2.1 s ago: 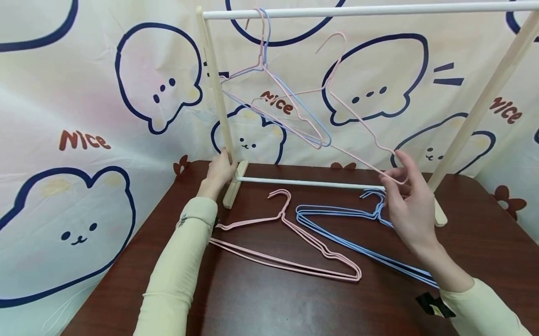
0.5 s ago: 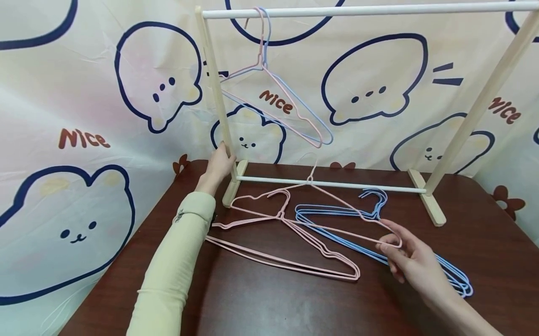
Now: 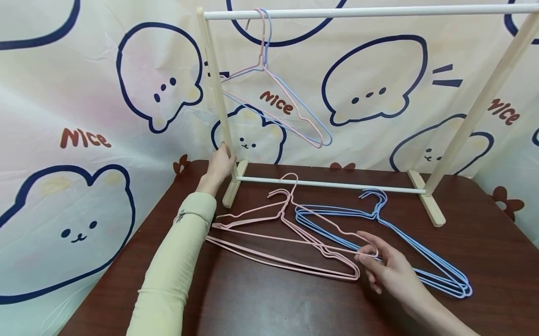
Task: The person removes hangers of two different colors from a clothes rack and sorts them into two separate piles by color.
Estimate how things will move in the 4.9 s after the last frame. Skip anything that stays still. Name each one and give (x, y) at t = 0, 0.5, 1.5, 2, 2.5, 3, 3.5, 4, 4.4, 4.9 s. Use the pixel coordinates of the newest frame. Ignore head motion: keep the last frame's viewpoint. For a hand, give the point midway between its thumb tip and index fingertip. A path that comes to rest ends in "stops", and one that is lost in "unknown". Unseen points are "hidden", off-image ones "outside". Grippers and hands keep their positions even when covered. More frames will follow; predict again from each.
pink wire hanger: (293, 227) (284, 238) stops
blue wire hanger: (273, 98) (273, 98) (273, 98) (273, 98) (273, 98) (273, 98) (274, 99) (281, 93) (299, 93) (323, 97)
right hand: (350, 242) (341, 257) (340, 237) (331, 200) (322, 156) (311, 131) (313, 128) (326, 123) (345, 132) (368, 143)

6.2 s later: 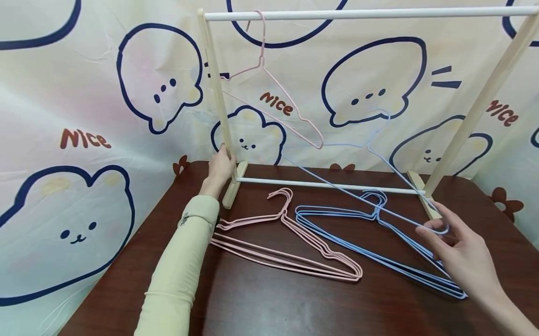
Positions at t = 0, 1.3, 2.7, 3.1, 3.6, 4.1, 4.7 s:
blue wire hanger: (366, 174) (380, 238) (375, 237) stops
pink wire hanger: (267, 98) (267, 98) (267, 98) (267, 98) (268, 99) (268, 98) (280, 91)
right hand: (418, 212) (444, 273) (359, 186) (327, 157) (305, 130) (308, 128) (324, 121)

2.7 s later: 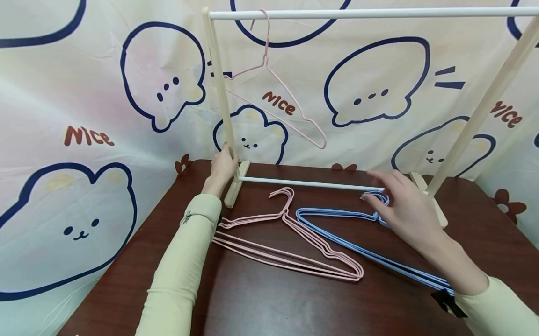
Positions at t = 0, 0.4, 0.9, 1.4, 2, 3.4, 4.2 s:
pink wire hanger: (270, 98) (270, 98) (270, 99) (271, 98) (284, 91) (316, 146) (302, 205)
right hand: (361, 186) (330, 156) (308, 129) (311, 128) (327, 121) (382, 168) (368, 219)

